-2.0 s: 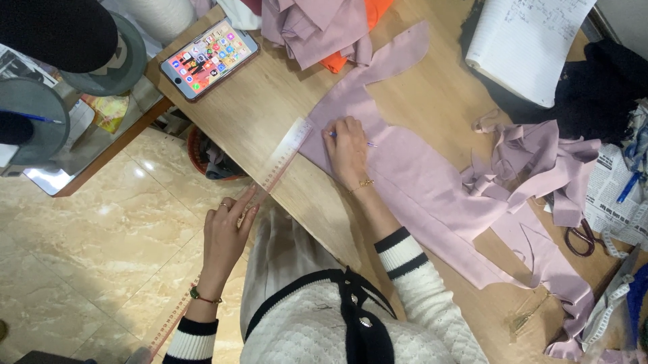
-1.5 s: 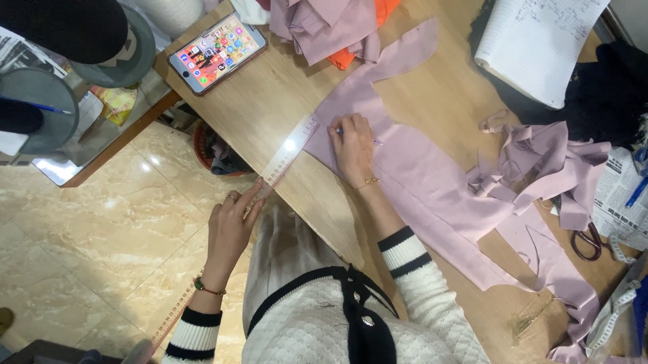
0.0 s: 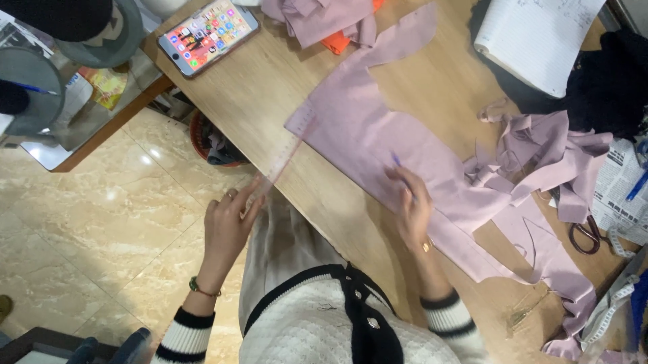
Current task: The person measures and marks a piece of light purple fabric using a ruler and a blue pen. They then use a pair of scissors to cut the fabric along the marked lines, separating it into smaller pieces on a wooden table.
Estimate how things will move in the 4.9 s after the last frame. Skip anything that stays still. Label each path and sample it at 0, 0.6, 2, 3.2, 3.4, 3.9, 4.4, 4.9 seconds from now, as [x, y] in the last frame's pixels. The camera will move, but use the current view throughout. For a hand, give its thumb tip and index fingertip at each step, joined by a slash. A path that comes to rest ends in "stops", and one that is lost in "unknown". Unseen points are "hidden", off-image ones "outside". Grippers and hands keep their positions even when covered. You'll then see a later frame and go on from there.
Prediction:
long clear ruler with red markings: [267, 180] [411, 266] [427, 284] [358, 340] [333, 269] [408, 191] [396, 169] [397, 169]
blue pen: [402, 172] [496, 271] [497, 278] [518, 311] [511, 299] hidden hidden hidden
left hand: [264, 201]/[261, 183] [396, 294]/[404, 274] [415, 313]/[415, 294] [431, 321]/[439, 302] [440, 302]/[454, 292] [354, 152]/[365, 140] [293, 106]/[312, 92] [292, 106]/[311, 93]
right hand: [408, 189]/[395, 170] [494, 287]/[483, 268] [506, 296]/[487, 273] [473, 320]/[474, 299] [447, 305]/[459, 284] [471, 253]/[484, 237] [459, 239]/[471, 221] [485, 250]/[500, 240]

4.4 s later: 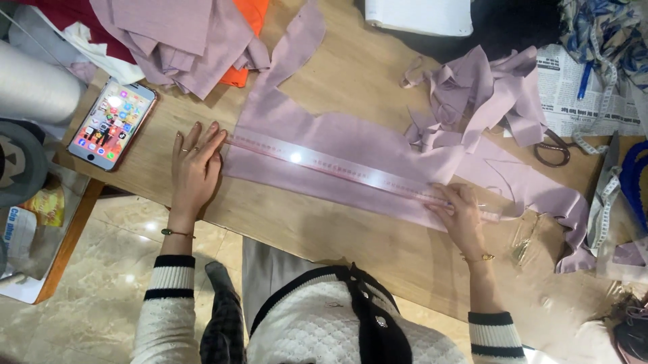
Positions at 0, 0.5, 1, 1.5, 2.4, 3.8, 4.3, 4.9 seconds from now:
long clear ruler with red markings: [339, 169] [341, 167] [358, 172] [358, 171] [348, 170] [349, 167] [357, 171] [357, 170]
blue pen: hidden hidden hidden hidden hidden [292, 172] [252, 165] [335, 181]
left hand: [217, 152]/[228, 132] [217, 153]/[228, 133] [211, 153]/[227, 135] [211, 153]/[227, 135] [211, 153]/[227, 135] [229, 139]/[227, 130] [255, 137]/[282, 149] [266, 134]/[291, 153]
right hand: [428, 206]/[431, 185] [457, 206]/[466, 191] [480, 221]/[491, 210] [489, 213]/[491, 207] [485, 214]/[490, 203] [292, 181]/[283, 172] [250, 180]/[244, 168] [330, 195]/[325, 185]

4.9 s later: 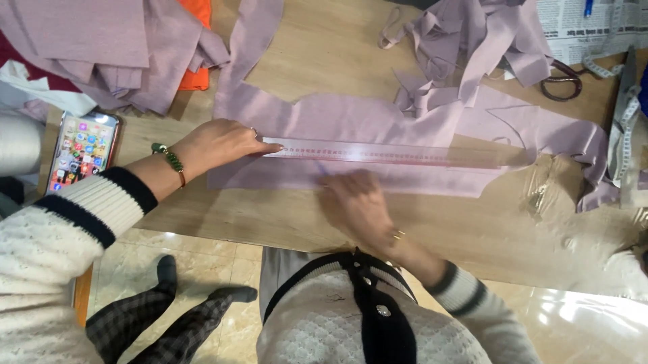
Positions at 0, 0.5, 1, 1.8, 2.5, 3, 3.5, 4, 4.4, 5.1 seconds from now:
long clear ruler with red markings: [349, 153] [350, 153] [359, 148] [390, 147] [401, 149] [385, 155] [456, 127] outside outside outside
blue pen: [326, 173] [343, 179] [359, 178] [452, 182] [522, 162] [515, 138] hidden hidden hidden hidden
left hand: [244, 136]/[276, 150] [356, 145]/[357, 154] [360, 144]/[384, 159] [415, 155]/[428, 163] [407, 201]/[425, 181] [430, 223]/[426, 184] [431, 219]/[428, 183] [429, 218]/[426, 180] [440, 223]/[446, 190] [463, 219]/[460, 183]
right hand: [323, 189]/[316, 179] [343, 193]/[335, 186] [360, 191]/[353, 184] [458, 190]/[447, 184] [468, 162]/[475, 142] [456, 168]/[465, 148] [516, 136]/[513, 135] [612, 188]/[603, 193] [619, 185]/[619, 177] [630, 141]/[629, 129]

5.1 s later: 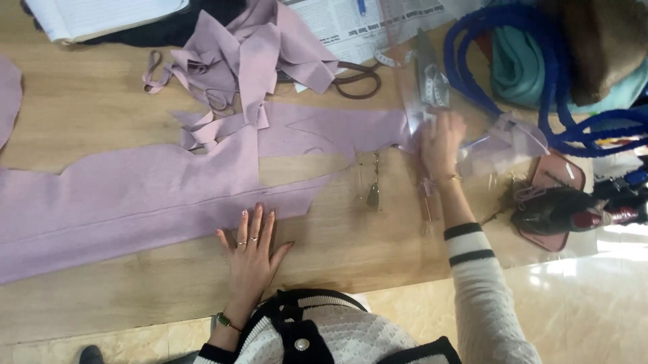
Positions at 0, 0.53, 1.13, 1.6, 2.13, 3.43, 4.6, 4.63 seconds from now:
large dark tailor's scissors: [349, 79] [349, 79] [349, 90] [426, 111] [350, 294] [292, 264] [319, 182] [320, 181]
left hand: [292, 244]/[271, 210] [280, 240]/[257, 212] [279, 237]/[261, 210] [248, 222]/[258, 210] [256, 215]/[257, 209] [248, 217]/[255, 200] [280, 220]/[248, 199] [280, 219]/[248, 198]
right hand: [430, 124]/[426, 113] [367, 70]/[371, 68] [343, 98]/[358, 81] [463, 125]/[470, 131] [351, 327]/[335, 299] [292, 273]/[286, 285] [336, 189]/[313, 178] [338, 188]/[315, 176]

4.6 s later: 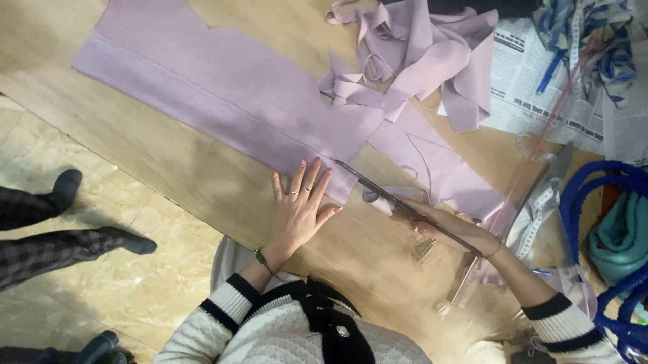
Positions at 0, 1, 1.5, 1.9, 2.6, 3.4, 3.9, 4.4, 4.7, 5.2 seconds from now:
large dark tailor's scissors: [400, 204] [401, 203] [402, 201] [378, 193] [364, 179] [341, 167] [330, 161] [317, 153] [280, 138] [282, 135]
left hand: [340, 208]/[330, 170] [339, 205]/[327, 167] [335, 201]/[321, 164] [298, 179]/[280, 141] [299, 174]/[278, 138] [215, 132]/[190, 96] [160, 99]/[138, 68] [159, 99]/[137, 66] [160, 100]/[137, 68] [158, 97]/[132, 65]
right hand: [417, 225]/[395, 196] [410, 211]/[402, 207] [409, 211]/[409, 219] [384, 201]/[382, 209] [361, 189]/[365, 193] [332, 178]/[340, 177] [332, 174]/[340, 181] [307, 156]/[318, 167] [272, 149]/[290, 163] [267, 134]/[283, 148]

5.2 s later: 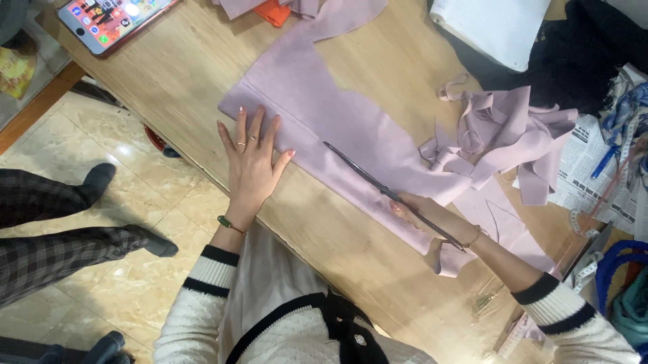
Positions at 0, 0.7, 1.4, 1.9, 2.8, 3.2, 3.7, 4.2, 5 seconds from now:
large dark tailor's scissors: [389, 193] [370, 175] [345, 158] [324, 145] [307, 133] [330, 145] [418, 271] [433, 282] [373, 244]
light purple fabric strip: [324, 170] [324, 170] [324, 170] [324, 170] [324, 170] [324, 170] [333, 175] [367, 203] [341, 76]
left hand: [295, 150]/[277, 118] [269, 133]/[251, 102] [268, 131]/[248, 100] [267, 129]/[243, 94] [261, 127]/[237, 90] [254, 120]/[220, 85] [252, 119]/[242, 119] [354, 215]/[345, 200] [335, 38]/[323, 2]
right hand: [382, 193]/[382, 202] [362, 180]/[366, 189] [337, 162]/[348, 177] [319, 150]/[329, 162] [299, 136]/[312, 154] [322, 162]/[328, 164] [404, 287]/[407, 283] [419, 297]/[421, 293] [355, 261]/[362, 250]

